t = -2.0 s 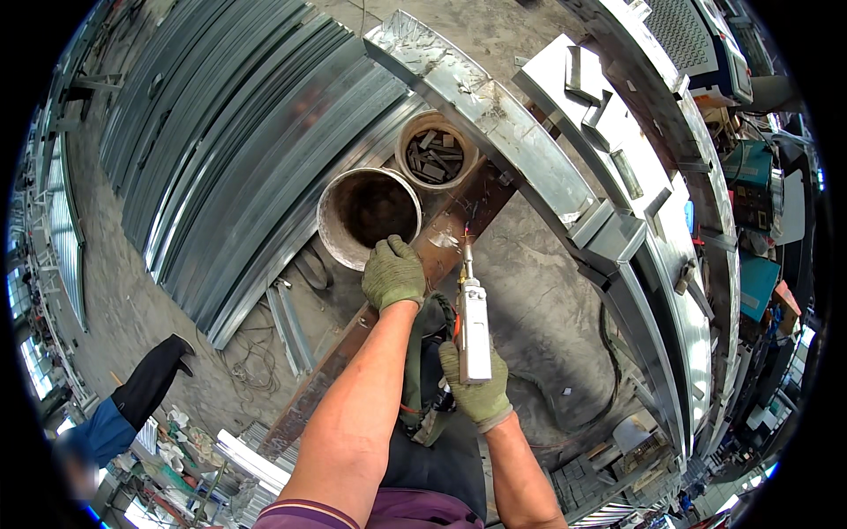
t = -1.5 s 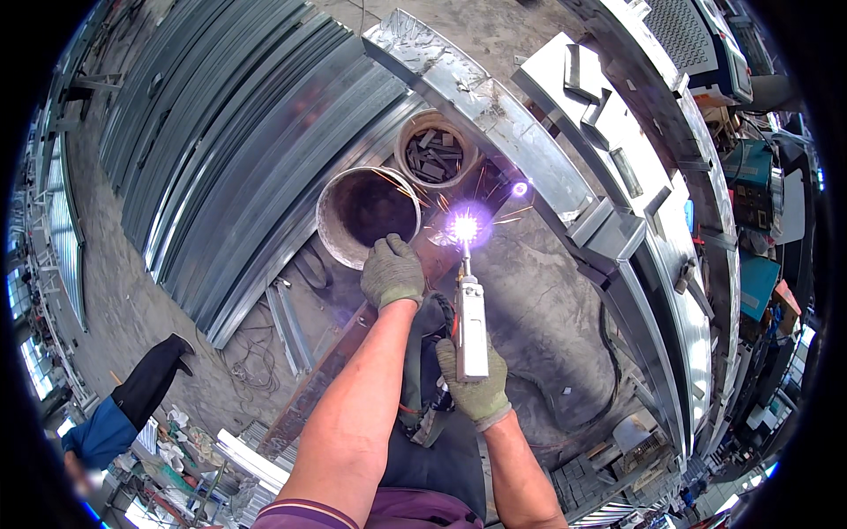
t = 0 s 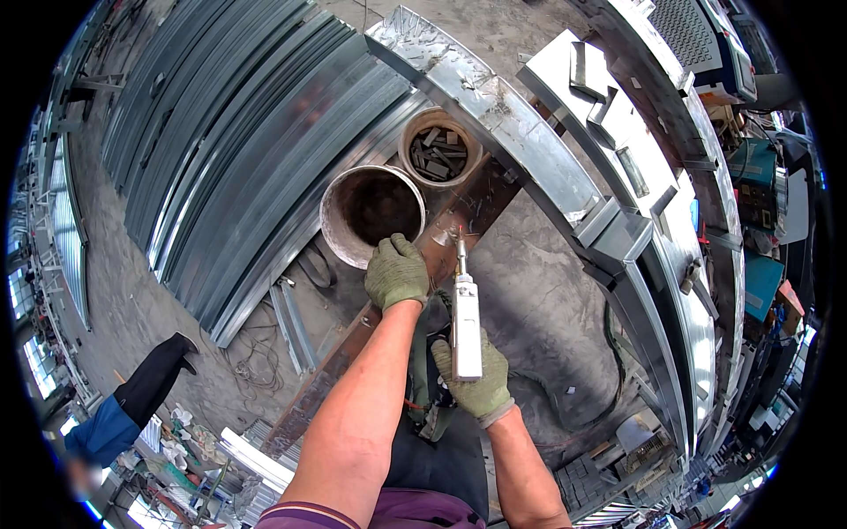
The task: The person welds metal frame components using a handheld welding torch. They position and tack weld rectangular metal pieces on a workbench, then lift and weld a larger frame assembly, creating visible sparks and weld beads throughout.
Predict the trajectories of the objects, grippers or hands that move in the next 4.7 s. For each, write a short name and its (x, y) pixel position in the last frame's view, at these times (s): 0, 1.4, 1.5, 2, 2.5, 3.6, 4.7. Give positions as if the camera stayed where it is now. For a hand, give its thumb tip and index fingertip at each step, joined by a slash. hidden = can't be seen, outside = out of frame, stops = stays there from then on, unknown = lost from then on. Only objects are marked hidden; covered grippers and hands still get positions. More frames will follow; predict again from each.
silver handheld welding torch with hose: (466, 320) (474, 303) (483, 308) (470, 324) (467, 321) (490, 314) (500, 324)
right hand: (438, 347)/(448, 335) (448, 324)/(465, 319) (454, 330)/(471, 326) (445, 351)/(456, 342) (442, 349)/(452, 340) (456, 337)/(472, 330) (466, 349)/(477, 340)

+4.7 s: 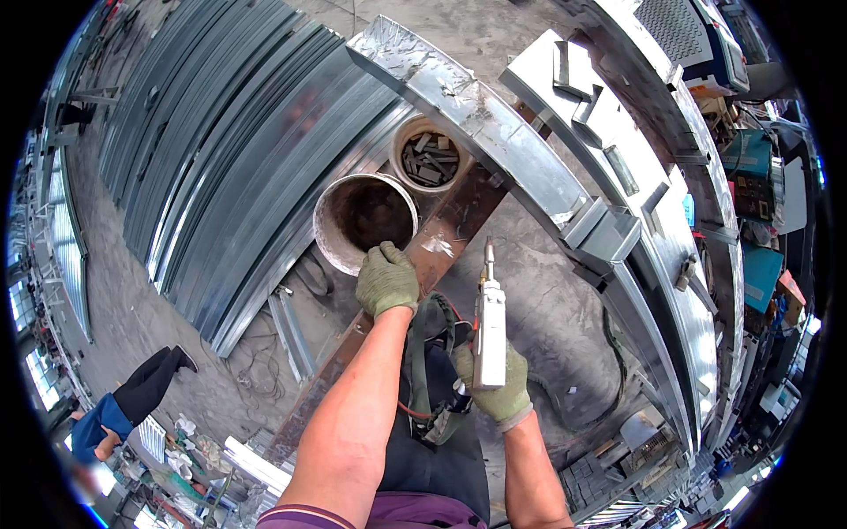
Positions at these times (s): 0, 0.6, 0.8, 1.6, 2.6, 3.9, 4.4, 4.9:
silver handheld welding torch with hose: (491, 328) (460, 323) (459, 323) (460, 321) (460, 329) (458, 329) (487, 360) (622, 407)
left hand: (388, 243)/(385, 255) (389, 244)/(385, 255) (392, 245)/(385, 255) (393, 245)/(383, 254) (389, 244)/(384, 255) (388, 244)/(384, 256) (386, 237)/(378, 248) (526, 439)/(534, 406)
right hand: (458, 353)/(469, 344) (437, 354)/(445, 340) (436, 353)/(444, 341) (437, 353)/(447, 339) (433, 359)/(445, 347) (432, 357)/(442, 343) (455, 396)/(470, 378) (572, 434)/(591, 418)

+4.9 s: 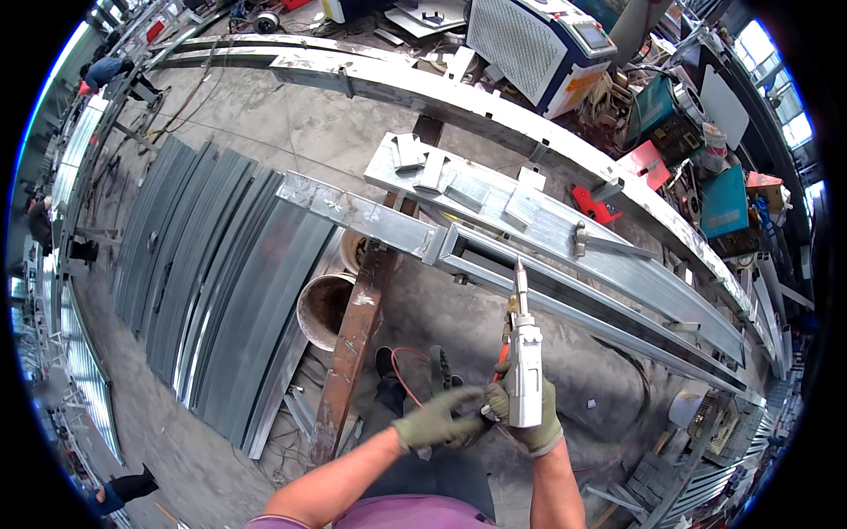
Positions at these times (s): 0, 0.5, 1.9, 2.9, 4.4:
silver handheld welding torch with hose: (525, 360) (564, 345) (575, 318) (578, 293) (540, 309)
left hand: (473, 422)/(476, 396) (535, 434)/(531, 413) (511, 377)/(497, 355) (600, 348)/(581, 337) (592, 364)/(593, 350)
right hand: (485, 394)/(497, 376) (530, 389)/(541, 359) (525, 376)/(534, 355) (606, 338)/(596, 310) (537, 347)/(539, 332)

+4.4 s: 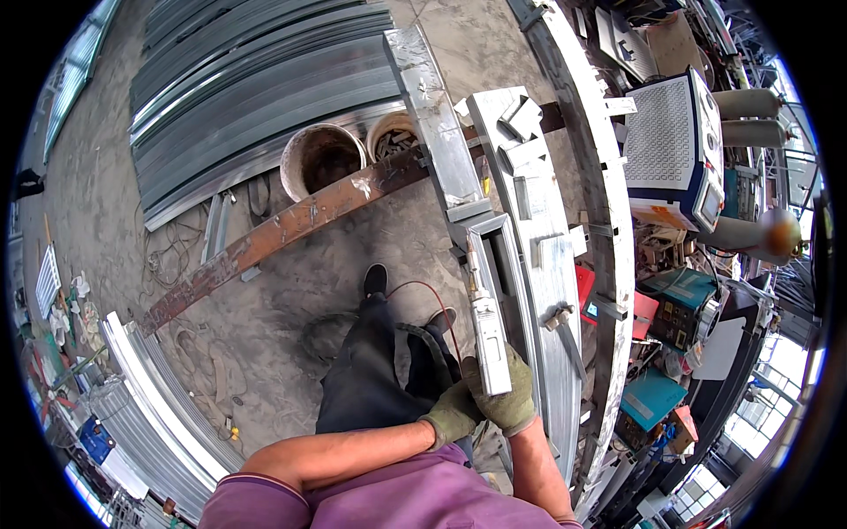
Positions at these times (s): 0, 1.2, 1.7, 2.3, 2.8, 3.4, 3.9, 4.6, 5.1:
silver handheld welding torch with hose: (488, 336) (487, 336) (414, 323) (456, 327) (538, 416) (572, 420) (517, 374) (509, 373) (525, 352)
long rectangular steel frame: (519, 370) (519, 370) (519, 370) (508, 411) (488, 407) (507, 422) (499, 435) (491, 414) (488, 394)
left hand: (479, 410)/(489, 401) (477, 405)/(489, 400) (458, 381)/(458, 371) (473, 393)/(475, 384) (498, 431)/(505, 408) (525, 445)/(520, 423) (481, 423)/(471, 405) (481, 426)/(462, 414) (492, 401)/(474, 390)
right hand: (464, 367)/(476, 357) (464, 371)/(472, 362) (467, 390)/(486, 355) (504, 450)/(521, 443) (495, 460)/(495, 457) (515, 475)/(515, 471) (524, 473)/(520, 469) (546, 430)/(545, 424) (552, 411)/(559, 391)

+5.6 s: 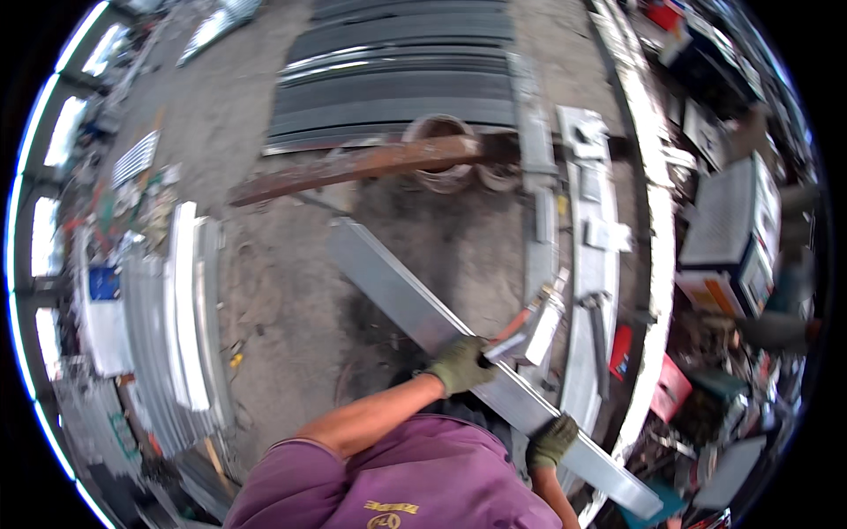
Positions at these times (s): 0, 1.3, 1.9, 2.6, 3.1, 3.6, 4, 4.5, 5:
silver handheld welding torch with hose: (543, 328) (550, 337) (516, 321) (532, 342) (445, 329) (475, 330) (492, 321) (507, 313) (510, 263)
long rectangular steel frame: (500, 385) (499, 370) (461, 363) (456, 361) (431, 361) (418, 367) stops
left hand: (495, 369)/(490, 349) (501, 380)/(491, 363) (491, 374)/(477, 363) (387, 308)/(349, 288) (376, 274)/(347, 252) (393, 363)/(386, 342) (465, 400)/(448, 361) (463, 378)/(445, 341) (402, 375)/(396, 366)
right hand: (548, 430)/(566, 415) (572, 433)/(574, 421) (477, 345)/(487, 328) (505, 356)/(516, 338) (425, 348)/(426, 339) (453, 346)/(458, 325) (454, 346)/(460, 313) (541, 413)/(447, 300) (543, 271)/(496, 221)

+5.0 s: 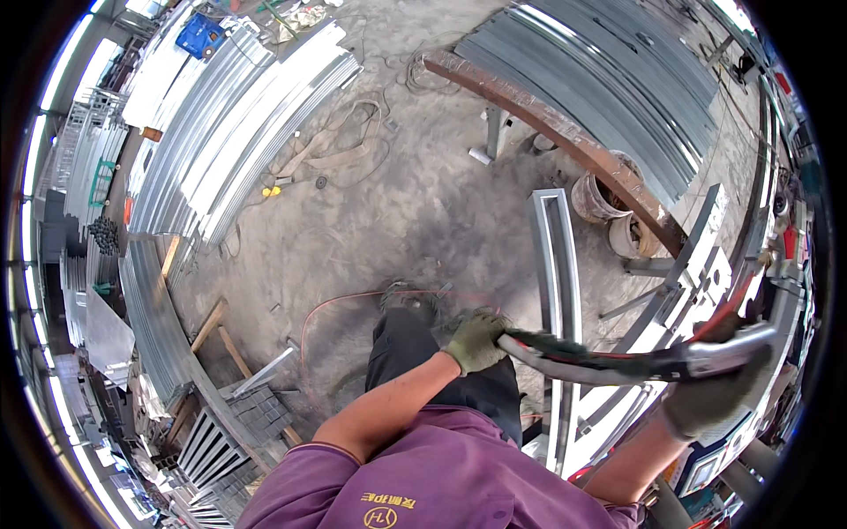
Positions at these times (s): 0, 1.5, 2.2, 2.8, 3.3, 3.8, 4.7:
silver handheld welding torch with hose: (748, 337) (655, 334) (670, 363) (630, 365) (637, 312) (599, 286) (549, 271)
left hand: (507, 341)/(511, 330) (393, 245)/(401, 229) (537, 255)/(520, 208) (547, 241)/(536, 205) (552, 248)/(534, 208) (547, 247)/(533, 209) (544, 255)/(534, 220)
right hand: (767, 352)/(751, 313) (637, 327)/(637, 314) (659, 359)/(651, 345) (618, 356)/(609, 349) (614, 303)/(606, 304) (567, 284)/(572, 283) (517, 272)/(524, 273)

